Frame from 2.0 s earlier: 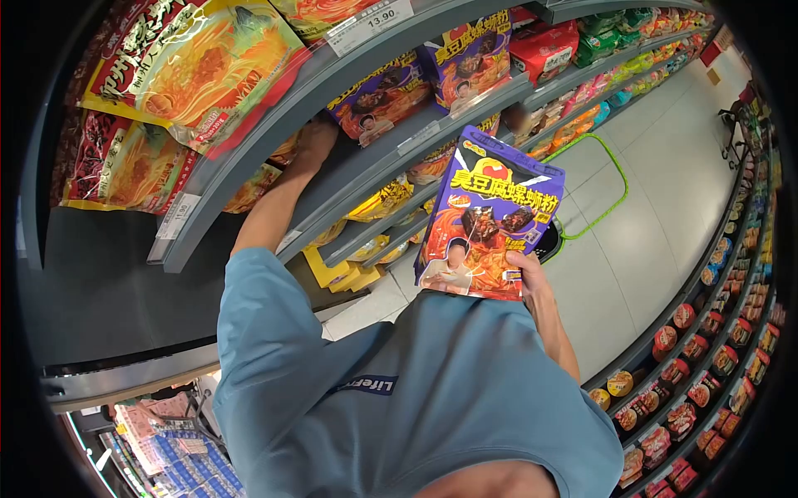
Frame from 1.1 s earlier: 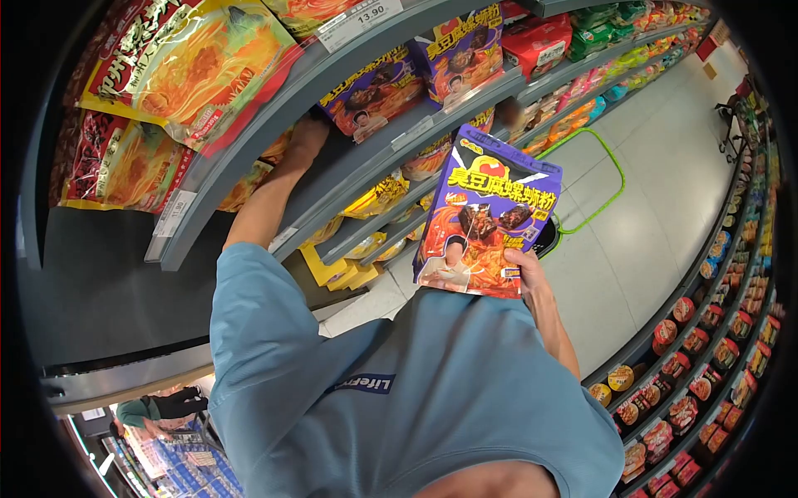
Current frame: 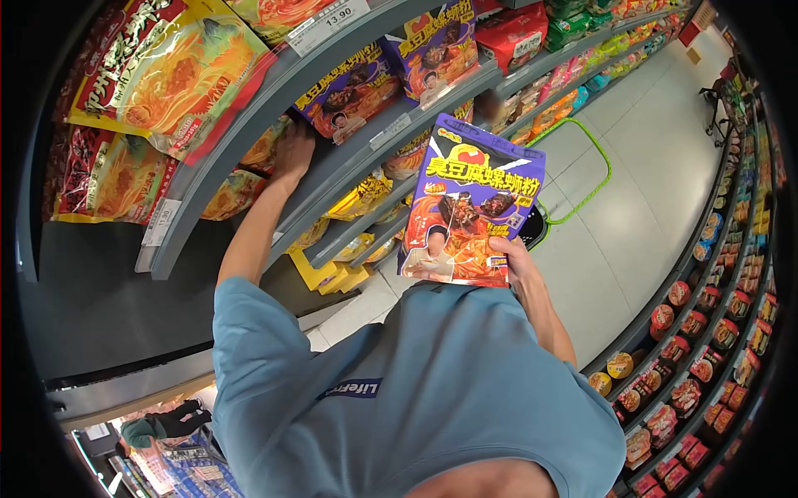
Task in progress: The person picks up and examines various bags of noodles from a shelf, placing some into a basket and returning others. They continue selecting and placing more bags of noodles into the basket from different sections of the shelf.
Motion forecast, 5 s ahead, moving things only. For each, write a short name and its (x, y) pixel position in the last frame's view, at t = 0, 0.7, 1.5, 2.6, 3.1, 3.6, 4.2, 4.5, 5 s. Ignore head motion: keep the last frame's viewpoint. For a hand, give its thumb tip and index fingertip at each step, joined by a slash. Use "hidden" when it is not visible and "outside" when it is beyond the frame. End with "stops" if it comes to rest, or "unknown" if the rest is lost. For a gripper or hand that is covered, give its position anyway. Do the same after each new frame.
purple noodle bag: (471, 204) (482, 191) (504, 196) (500, 194) (549, 196) (430, 214) (480, 249) (487, 233) (472, 230)
purple noodle bag: (348, 93) (345, 93) (346, 91) (335, 173) (375, 197) (424, 248) (450, 275) (451, 254) (461, 256)
left hand: (305, 140)/(305, 132) (315, 100)/(294, 95) (319, 101)/(297, 96) (291, 199)/(278, 196) (319, 177)/(321, 168) (365, 193)/(375, 189) (453, 234)/(444, 235) (463, 222)/(456, 222) (462, 257)/(459, 256)
right hand: (490, 243)/(481, 223) (498, 229)/(486, 211) (517, 234)/(507, 216) (514, 230)/(506, 212) (563, 231)/(546, 208) (467, 226)/(452, 217) (492, 256)/(484, 259) (492, 245)/(488, 248) (480, 250)/(490, 252)

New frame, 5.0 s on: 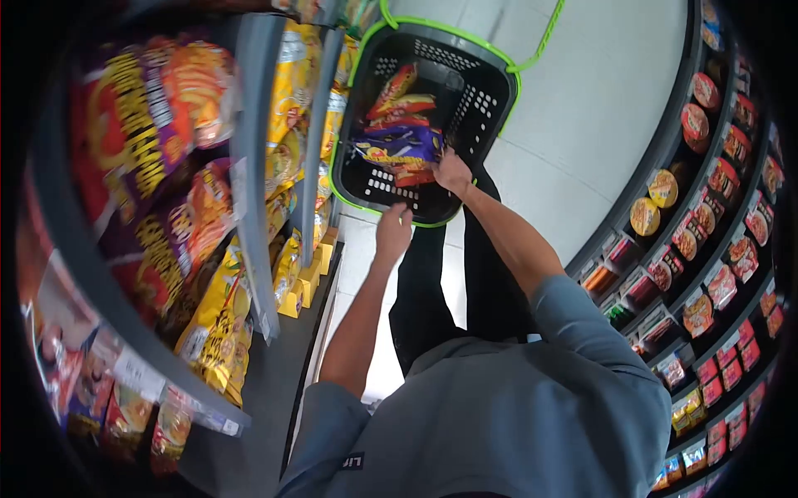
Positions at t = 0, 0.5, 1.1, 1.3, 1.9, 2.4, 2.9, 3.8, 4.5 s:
purple noodle bag: (399, 147) (401, 177) (401, 177) (401, 177) (401, 177) (401, 177) (401, 177) (401, 177) hidden
purple noodle bag: hidden hidden hidden hidden hidden hidden (643, 442) (665, 458) outside
left hand: (408, 213)/(404, 209) (372, 281)/(374, 274) unknown
right hand: (430, 165)/(445, 155) (470, 149)/(463, 148) unknown

